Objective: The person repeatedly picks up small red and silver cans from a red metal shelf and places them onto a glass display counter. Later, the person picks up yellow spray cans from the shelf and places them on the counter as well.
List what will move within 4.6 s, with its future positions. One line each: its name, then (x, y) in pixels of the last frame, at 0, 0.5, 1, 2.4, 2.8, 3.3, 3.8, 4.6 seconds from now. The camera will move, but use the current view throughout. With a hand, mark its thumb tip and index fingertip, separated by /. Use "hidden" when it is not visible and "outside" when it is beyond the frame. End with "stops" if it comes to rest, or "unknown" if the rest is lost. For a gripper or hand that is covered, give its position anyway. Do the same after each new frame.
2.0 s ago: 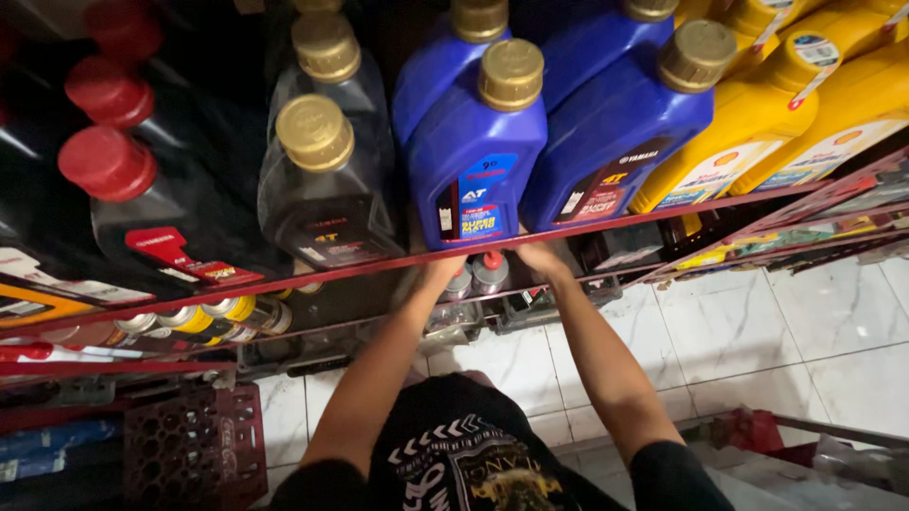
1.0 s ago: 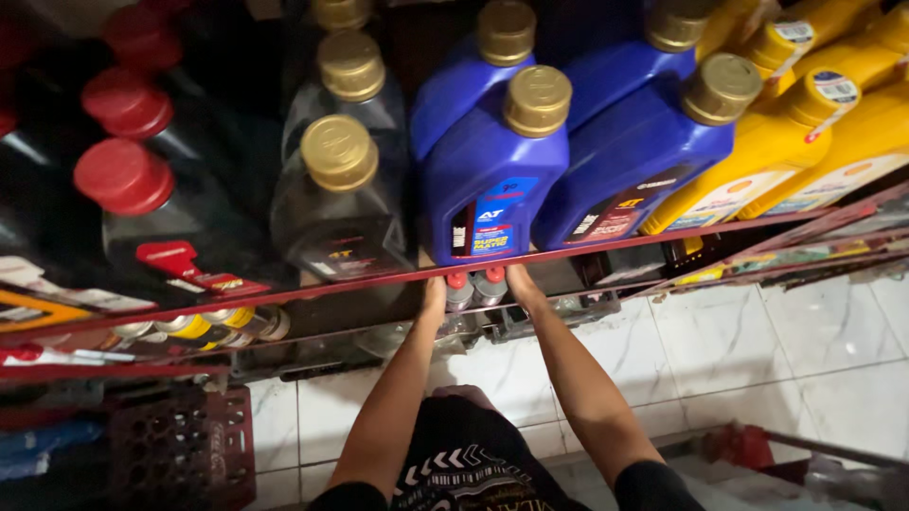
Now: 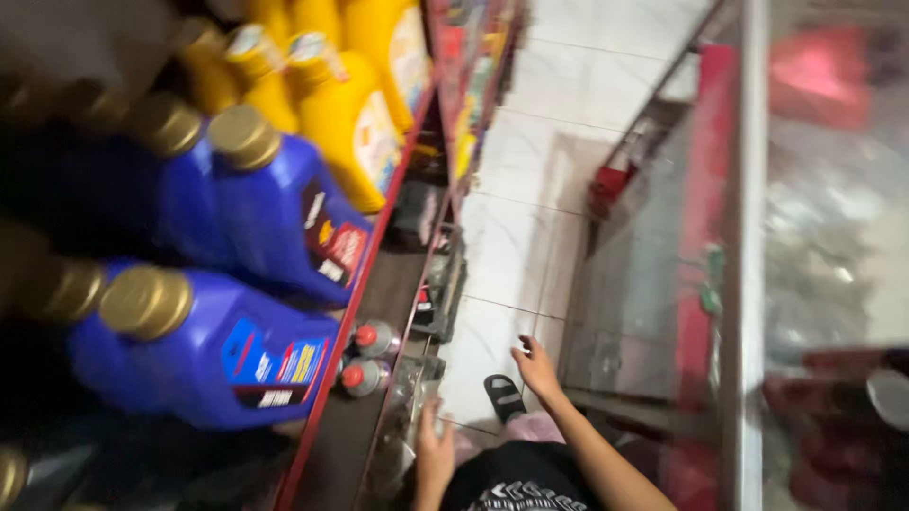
red spray can with dark cap: hidden hidden hidden hidden (843, 291) (823, 293) (717, 270) (430, 248)
left hand: (448, 414)/(436, 397) (422, 259)/(403, 250) (393, 206)/(376, 224) (439, 198)/(414, 194) (631, 240)/(633, 234) (711, 275)/(717, 268) (682, 286)/(691, 255) (443, 291)/(401, 267)
right hand: (511, 346)/(519, 331) (520, 318)/(522, 306) (407, 181)/(415, 168) (532, 223)/(539, 221) (691, 262)/(697, 251) (796, 287)/(890, 309) (746, 273)/(787, 247) (426, 256)/(423, 229)

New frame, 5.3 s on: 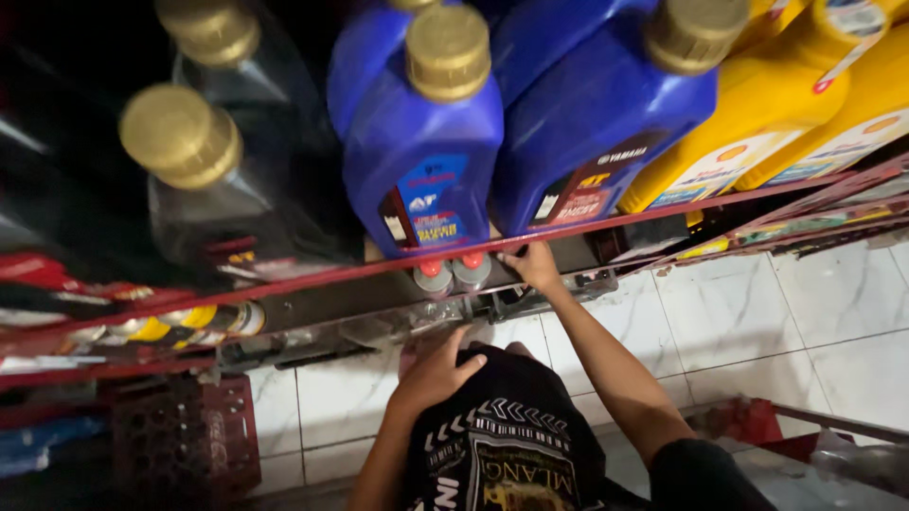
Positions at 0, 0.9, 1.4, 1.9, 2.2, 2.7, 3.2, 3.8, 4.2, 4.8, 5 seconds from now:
red spray can with dark cap: outside outside outside outside outside outside outside outside outside (514, 334) (508, 277)
left hand: (484, 361)/(469, 325) (452, 409)/(433, 386) (469, 407)/(446, 398) (502, 404)/(504, 372) (535, 461)/(550, 437) outside outside outside outside (477, 415)/(471, 365) (464, 412)/(458, 363)
right hand: (500, 255)/(509, 241) (478, 201)/(485, 190) (501, 217)/(518, 200) (577, 370)/(595, 367) (609, 475)/(630, 477) outside outside outside outside (494, 351)/(519, 332) (487, 277)/(516, 257)

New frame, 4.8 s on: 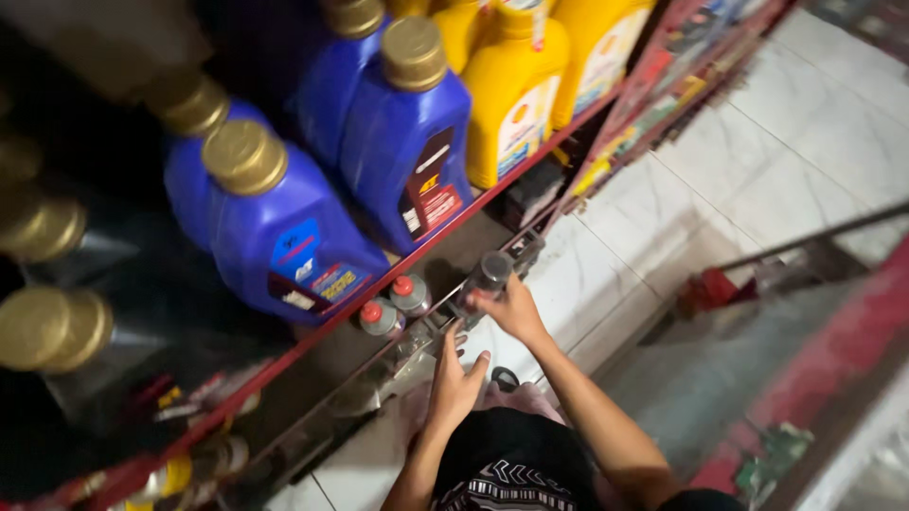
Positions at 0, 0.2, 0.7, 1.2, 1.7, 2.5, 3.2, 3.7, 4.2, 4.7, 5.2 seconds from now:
red spray can with dark cap: (484, 285) (453, 246) hidden hidden hidden hidden hidden hidden hidden hidden hidden
red spray can with dark cap: outside outside outside outside outside outside outside (826, 486) (682, 459) (523, 356) (444, 235)
left hand: (487, 355)/(460, 320) (475, 359)/(450, 326) (437, 381)/(407, 361) (444, 366)/(418, 347) (506, 361)/(501, 339) (793, 474)/(823, 456) (810, 469)/(826, 463) (745, 466)/(754, 445) (622, 466)/(636, 421) (495, 380)/(497, 344) (462, 336)/(455, 311)
right hand: (471, 299)/(483, 274) (436, 250)/(449, 222) (404, 238)/(409, 231) (401, 242)/(413, 237) (526, 325)/(553, 298) outside outside (773, 496)/(782, 468) (651, 464)/(659, 446) (517, 371)/(531, 347) (439, 252)/(445, 222)

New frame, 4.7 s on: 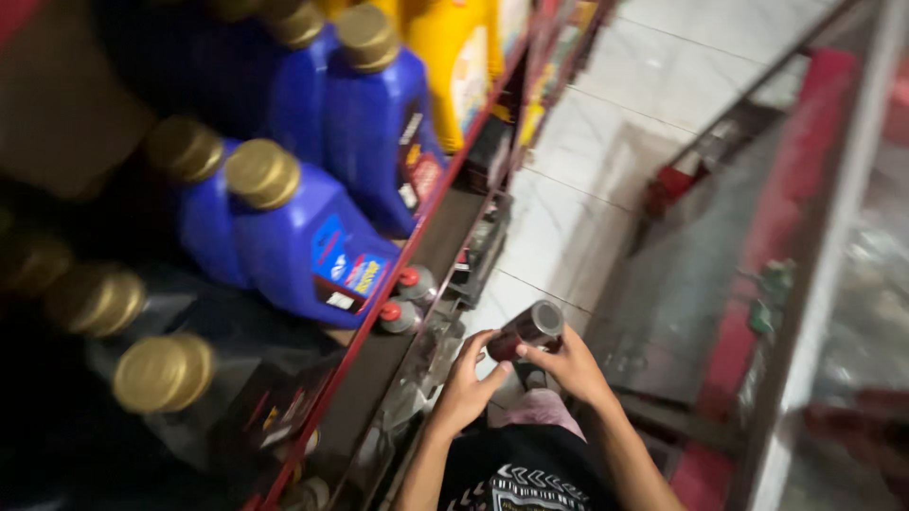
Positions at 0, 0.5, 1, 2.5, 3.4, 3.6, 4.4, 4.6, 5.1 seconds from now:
red spray can with dark cap: (523, 332) (417, 248) hidden hidden hidden hidden hidden hidden hidden
red spray can with dark cap: outside outside outside outside outside outside outside (798, 319) (540, 283)
left hand: (506, 365)/(496, 331) (461, 336)/(447, 315) (426, 360)/(408, 348) (628, 307)/(635, 293) (808, 364)/(822, 350) (807, 367)/(820, 352) (750, 341)/(755, 342) (688, 336)/(688, 321) (518, 321)/(510, 296)
right hand: (523, 349)/(528, 323) (412, 267)/(409, 237) (386, 251)/(384, 242) (725, 339)/(742, 322) outside outside (830, 376)/(796, 330) (741, 353)/(730, 320) (528, 316)/(530, 296)

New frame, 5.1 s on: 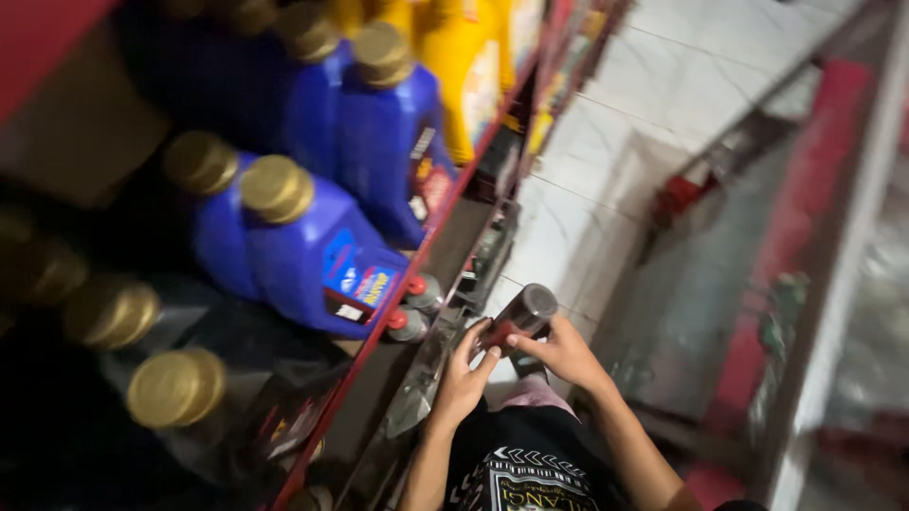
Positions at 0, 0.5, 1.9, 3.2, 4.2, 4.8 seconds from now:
red spray can with dark cap: (516, 319) (428, 255) hidden hidden hidden hidden
red spray can with dark cap: outside outside outside outside (754, 385) (499, 302)
left hand: (499, 348)/(492, 319) (457, 324)/(444, 305) (456, 329)/(442, 315) (734, 379)/(748, 364) (672, 402)/(677, 348) (501, 333)/(480, 297)
right hand: (511, 341)/(515, 319) (424, 275)/(420, 251) (441, 276)/(439, 252) (899, 420)/outside (740, 388)/(825, 387) (502, 321)/(499, 288)

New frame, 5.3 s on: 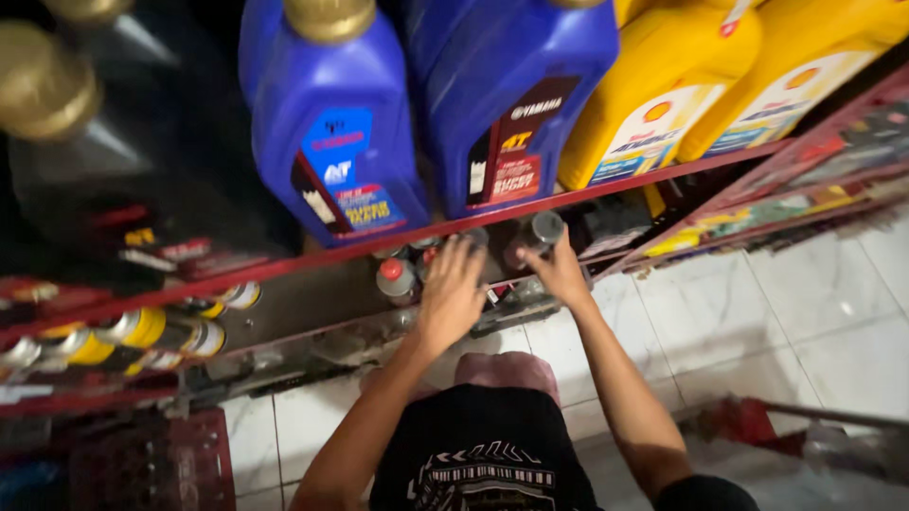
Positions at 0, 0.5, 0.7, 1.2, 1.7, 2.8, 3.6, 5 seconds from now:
red spray can with dark cap: hidden hidden hidden hidden hidden outside outside (533, 494)
left hand: (484, 287)/(479, 246) (497, 326)/(494, 301) (483, 334)/(478, 310) (484, 352)/(477, 326) (479, 381)/(486, 363) outside outside outside/(531, 491)
right hand: (519, 252)/(542, 220) (473, 152)/(473, 132) (466, 147)/(467, 131) (495, 180)/(496, 170) (542, 381)/(562, 366) outside outside (547, 505)/(579, 460)

